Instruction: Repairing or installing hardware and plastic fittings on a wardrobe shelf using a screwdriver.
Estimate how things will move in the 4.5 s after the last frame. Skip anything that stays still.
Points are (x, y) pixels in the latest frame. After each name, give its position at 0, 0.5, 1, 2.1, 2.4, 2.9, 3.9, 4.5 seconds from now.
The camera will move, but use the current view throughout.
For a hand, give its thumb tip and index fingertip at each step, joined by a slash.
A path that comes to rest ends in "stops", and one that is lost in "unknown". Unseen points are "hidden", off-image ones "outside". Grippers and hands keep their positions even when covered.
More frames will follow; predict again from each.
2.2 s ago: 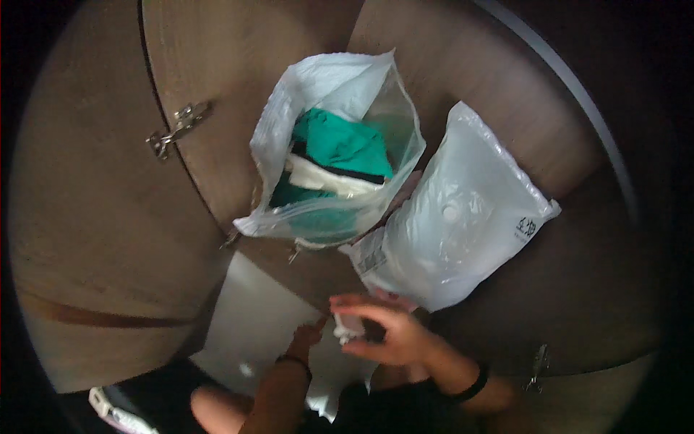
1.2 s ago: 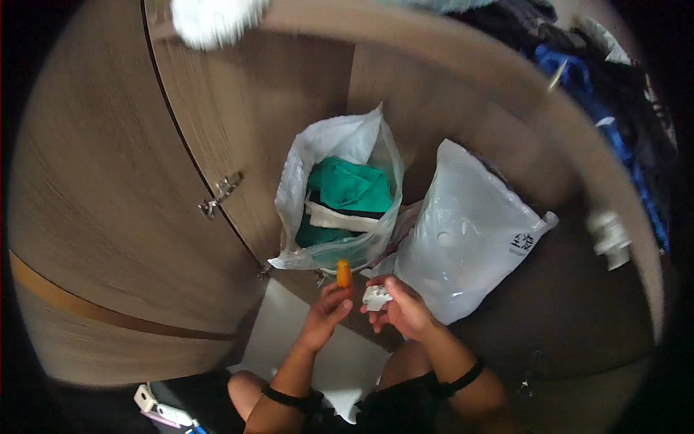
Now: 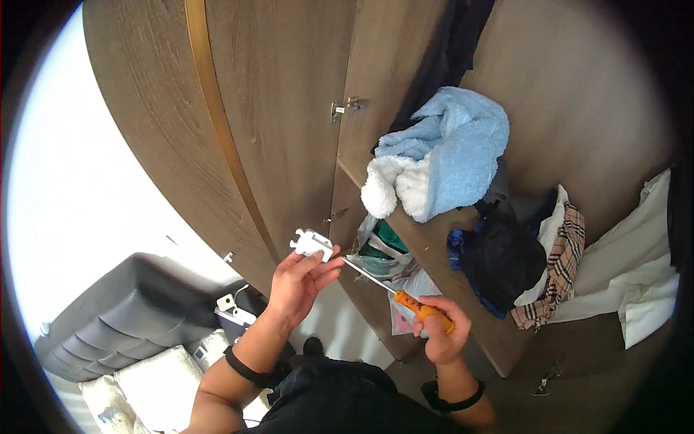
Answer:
orange-handled screwdriver: (403, 298) (400, 311) (390, 305) (355, 289) (356, 287) (353, 289) (351, 277) (352, 280)
white plastic latch: (312, 245) (337, 250) (327, 251) (301, 245) (306, 241) (306, 241) (298, 230) (300, 234)
left hand: (320, 254)/(326, 246) (330, 260)/(347, 249) (319, 265)/(334, 246) (299, 254)/(303, 232) (302, 253)/(304, 229) (304, 252)/(304, 228) (285, 236)/(300, 228) (284, 234)/(305, 233)
right hand: (428, 315)/(426, 298) (422, 330)/(422, 314) (416, 323)/(406, 309) (384, 297)/(370, 294) (382, 295)/(368, 288) (382, 291)/(366, 290) (366, 296)/(364, 282) (368, 297)/(368, 284)

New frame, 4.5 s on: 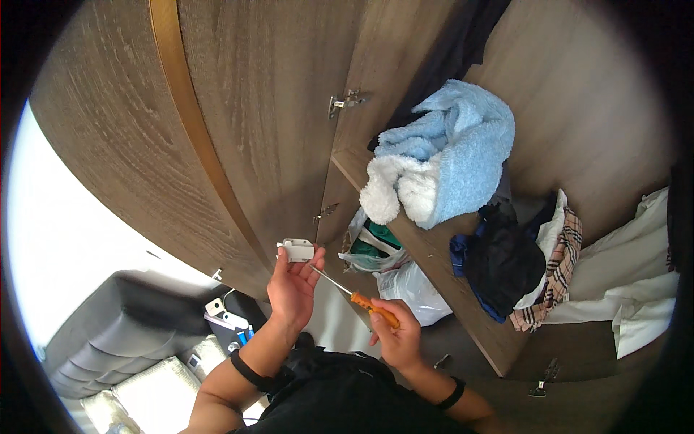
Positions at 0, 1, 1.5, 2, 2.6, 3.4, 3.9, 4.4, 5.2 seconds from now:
orange-handled screwdriver: (358, 298) (422, 279) (449, 287) (457, 276) (456, 271) (385, 293) (291, 334) (285, 352) (304, 316)
white plastic latch: (297, 251) (409, 285) (442, 284) (450, 277) (443, 262) stops
small clear plastic packet: hidden hidden hidden hidden hidden (218, 385) (218, 385) (219, 388) (290, 342)
left hand: (279, 249)/(302, 245) (385, 300)/(391, 286) (416, 267)/(414, 264) (417, 251)/(421, 246) (354, 291)/(358, 283) (280, 373)/(277, 377) (276, 374)/(278, 376) (225, 385)/(213, 386) (286, 349)/(295, 331)
right hand: (376, 316)/(375, 302) (403, 287)/(402, 288) (432, 288)/(433, 292) (445, 279)/(448, 280) (450, 273)/(453, 271) (378, 302)/(379, 292) (295, 340)/(292, 331) (288, 358)/(286, 350) (291, 328)/(288, 320)

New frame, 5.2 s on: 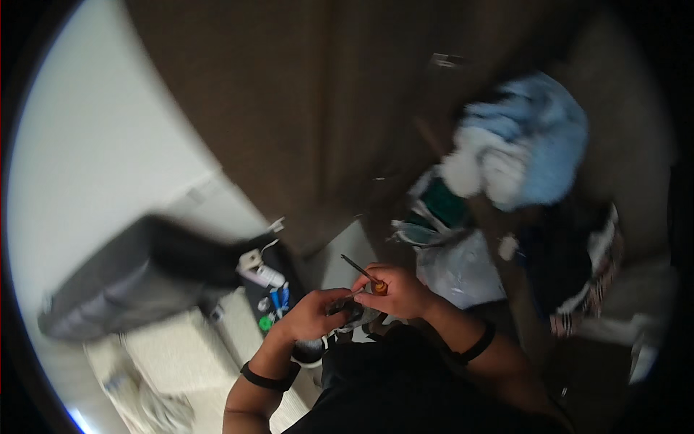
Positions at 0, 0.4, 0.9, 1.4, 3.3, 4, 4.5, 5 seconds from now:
orange-handled screwdriver: (376, 285) (512, 292) (534, 316) (533, 324) (523, 347) (538, 338) stops
small clear plastic packet: (349, 311) (493, 295) (525, 314) (532, 317) (532, 312) (547, 324) (553, 326) (556, 322)
left hand: (345, 319)/(355, 300) (498, 294)/(497, 287) (527, 310)/(526, 309) (536, 307)/(537, 307) (537, 295)/(536, 294) (543, 311)/(542, 310) stops
right hand: (360, 296)/(356, 288) (499, 290)/(498, 286) (526, 312)/(528, 312) (537, 310)/(534, 312) (529, 336)/(525, 337) (536, 330)/(537, 325) stops

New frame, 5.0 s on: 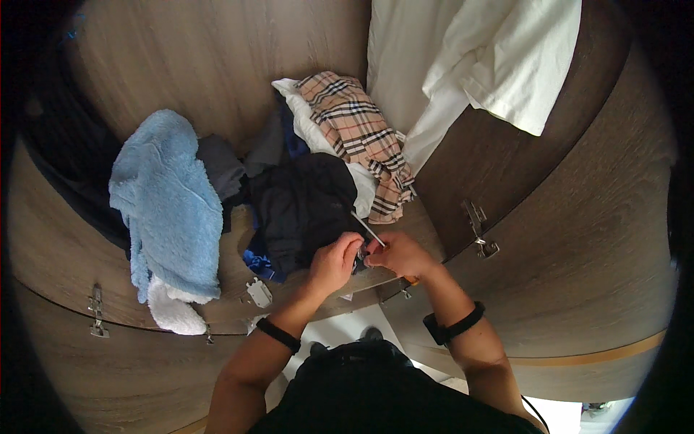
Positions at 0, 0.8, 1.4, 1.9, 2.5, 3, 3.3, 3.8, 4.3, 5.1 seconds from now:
orange-handled screwdriver: (390, 252) (418, 230) (439, 234) (408, 253) (394, 260) (399, 264) (399, 265) (395, 263) (394, 263) (397, 258)
small clear plastic packet: (362, 256) (376, 245) (386, 245) (382, 238) stops
black plastic latch: hidden (388, 236) (414, 231) (377, 246) (362, 259) (366, 264) (367, 267) (365, 261) (365, 259) (368, 255)
left hand: (357, 245)/(357, 239) (368, 266)/(366, 235) (378, 259)/(368, 227) (374, 263)/(366, 247) (343, 274)/(341, 250) (345, 276)/(351, 250) (349, 282)/(352, 256) (351, 275)/(352, 252) (352, 273)/(352, 253) (347, 275)/(349, 251)
right hand: (368, 262)/(374, 257) (398, 226)/(398, 223) (427, 218)/(422, 217) (395, 241)/(387, 230) (377, 253)/(364, 242) (381, 257)/(369, 242) (381, 258)/(368, 244) (380, 251)/(367, 236) stops

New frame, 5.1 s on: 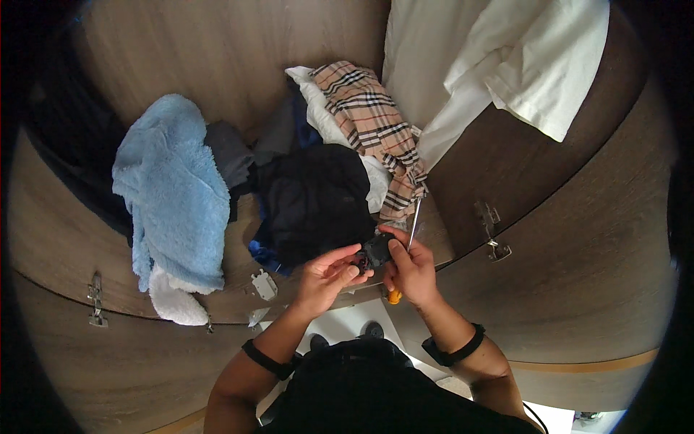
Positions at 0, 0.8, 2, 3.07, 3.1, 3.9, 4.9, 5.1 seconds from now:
orange-handled screwdriver: (407, 255) (385, 272) (354, 285) (269, 291) (269, 290) (304, 299) (326, 288) (325, 288)
black plastic latch: (377, 251) (367, 268) (333, 282) (247, 326) (246, 325) (270, 312) (295, 303) (295, 302)
small black T-shaped catch piece: (361, 265) (344, 276) (244, 270) stops
left hand: (355, 271)/(358, 247) (341, 282)/(344, 268) (238, 279)/(234, 271) (243, 328)/(241, 321) (242, 328)/(241, 320) (266, 314)/(266, 302) (296, 307)/(292, 294) (296, 307)/(292, 293)
right hand: (392, 242)/(380, 230) (360, 270)/(366, 258) (343, 265)/(332, 270) (264, 293)/(270, 288) (264, 293)/(270, 288) (284, 309)/(285, 305) (303, 298)/(306, 296) (303, 297)/(306, 296)

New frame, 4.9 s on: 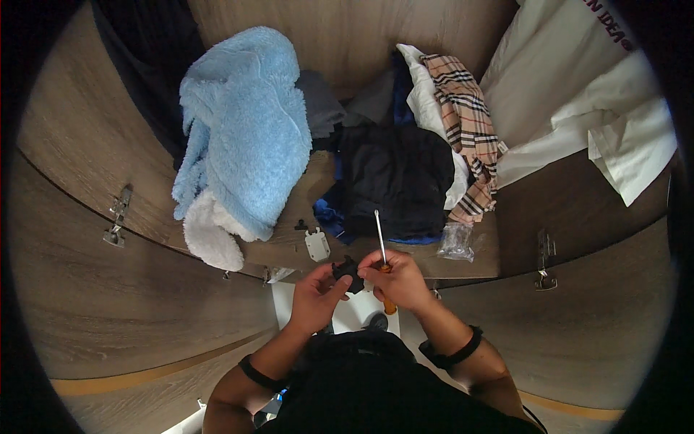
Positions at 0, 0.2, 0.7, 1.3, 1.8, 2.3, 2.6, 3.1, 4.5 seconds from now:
orange-handled screwdriver: (386, 268) (384, 268) (383, 266) (381, 268) (377, 273) (357, 302) (360, 303) (361, 306) (330, 299)
black plastic latch: (348, 275) (348, 274) (348, 273) (349, 274) (333, 275) (307, 263) (310, 263) (312, 262) (285, 243)
left hand: (348, 279)/(345, 265) (349, 279)/(346, 263) (348, 277)/(345, 263) (350, 277)/(346, 263) (338, 276)/(329, 261) (306, 268)/(291, 251) (310, 270)/(297, 252) (317, 270)/(306, 255) (291, 241)/(287, 232)
right hand: (360, 272)/(362, 270) (360, 271)/(362, 271) (361, 267)/(362, 268) (362, 269)/(366, 266) (356, 279)/(360, 272) (358, 310)/(347, 287) (358, 310)/(348, 286) (362, 310)/(348, 293) (340, 304)/(328, 291)

